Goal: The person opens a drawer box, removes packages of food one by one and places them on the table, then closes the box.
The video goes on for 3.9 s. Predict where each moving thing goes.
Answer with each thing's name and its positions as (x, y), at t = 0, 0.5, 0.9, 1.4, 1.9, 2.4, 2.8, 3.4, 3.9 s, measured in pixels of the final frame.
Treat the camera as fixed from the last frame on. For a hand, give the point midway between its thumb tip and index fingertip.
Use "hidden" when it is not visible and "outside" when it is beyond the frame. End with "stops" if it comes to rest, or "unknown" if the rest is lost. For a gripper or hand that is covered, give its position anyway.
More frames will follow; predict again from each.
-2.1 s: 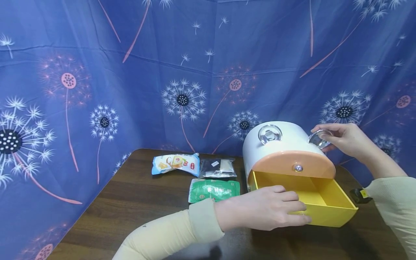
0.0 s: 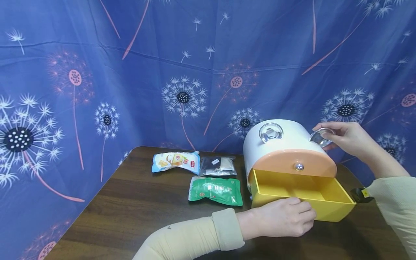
yellow drawer: (302, 195) (301, 191) (300, 189) (298, 187) (295, 183) (293, 183) stops
left hand: (315, 221) (314, 211) (309, 205) (307, 200) (303, 193) (302, 191) (301, 192) (303, 203) (296, 209)

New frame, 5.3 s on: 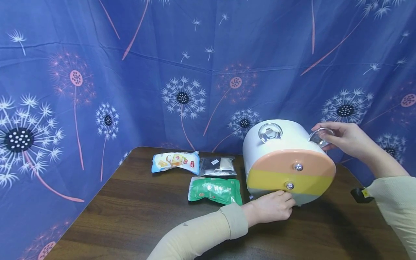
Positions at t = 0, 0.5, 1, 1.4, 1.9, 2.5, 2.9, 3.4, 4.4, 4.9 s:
pale green drawer: (298, 199) (297, 199) (291, 200) (289, 201) (290, 204) (292, 208) (294, 212) (295, 213) (296, 219) (296, 219)
left hand: (293, 208) (294, 209) (297, 214) (299, 219) (300, 224) (305, 234) (309, 246) (310, 254) (311, 250) (305, 223)

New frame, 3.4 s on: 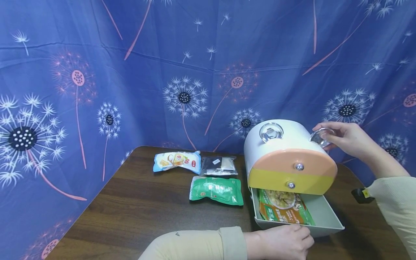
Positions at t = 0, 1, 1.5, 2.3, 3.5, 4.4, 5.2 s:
green and brown food packet with yellow soup picture: (284, 207) (284, 207) (284, 207) (293, 206) (290, 205) (289, 205) (294, 207)
left hand: (311, 254) (313, 250) (306, 223) (299, 224) (300, 222) (305, 212) (306, 210)

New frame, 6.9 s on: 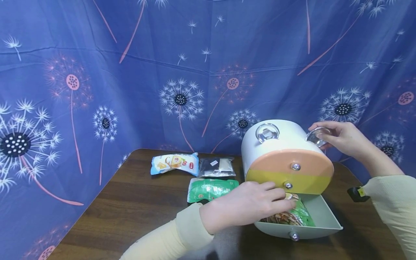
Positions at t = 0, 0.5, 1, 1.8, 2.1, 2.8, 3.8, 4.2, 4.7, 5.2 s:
green and brown food packet with yellow soup picture: (280, 203) (266, 197) (249, 188) (223, 184) (215, 182) (194, 182) (170, 184) (166, 184) (162, 186) (160, 185)
left hand: (294, 208) (279, 202) (260, 193) (233, 190) (225, 190) (202, 185) (177, 188) (172, 188) (168, 189) (164, 189)

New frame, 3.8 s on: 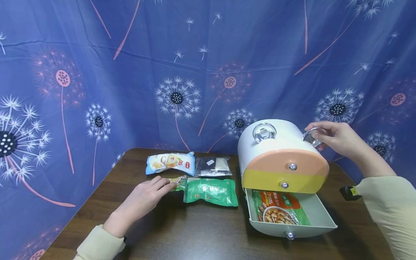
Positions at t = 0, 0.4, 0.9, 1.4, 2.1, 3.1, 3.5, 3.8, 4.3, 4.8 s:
green and brown food packet with yellow soup picture: (168, 185) (163, 185) (159, 187) (157, 186) (154, 186) (155, 186) (155, 186) (152, 188) stops
left hand: (173, 188) (168, 189) (164, 189) (160, 189) (158, 191) (158, 192) (157, 196) (159, 198) (173, 193) (198, 195)

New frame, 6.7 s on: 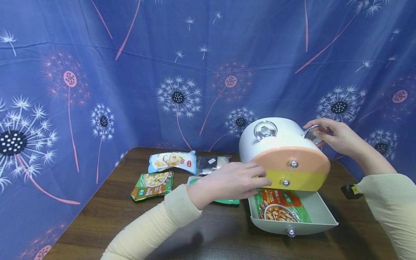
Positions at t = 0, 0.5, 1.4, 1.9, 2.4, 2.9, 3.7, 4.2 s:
left hand: (269, 189) (286, 190) (300, 206) (302, 216) (304, 217) (301, 218) stops

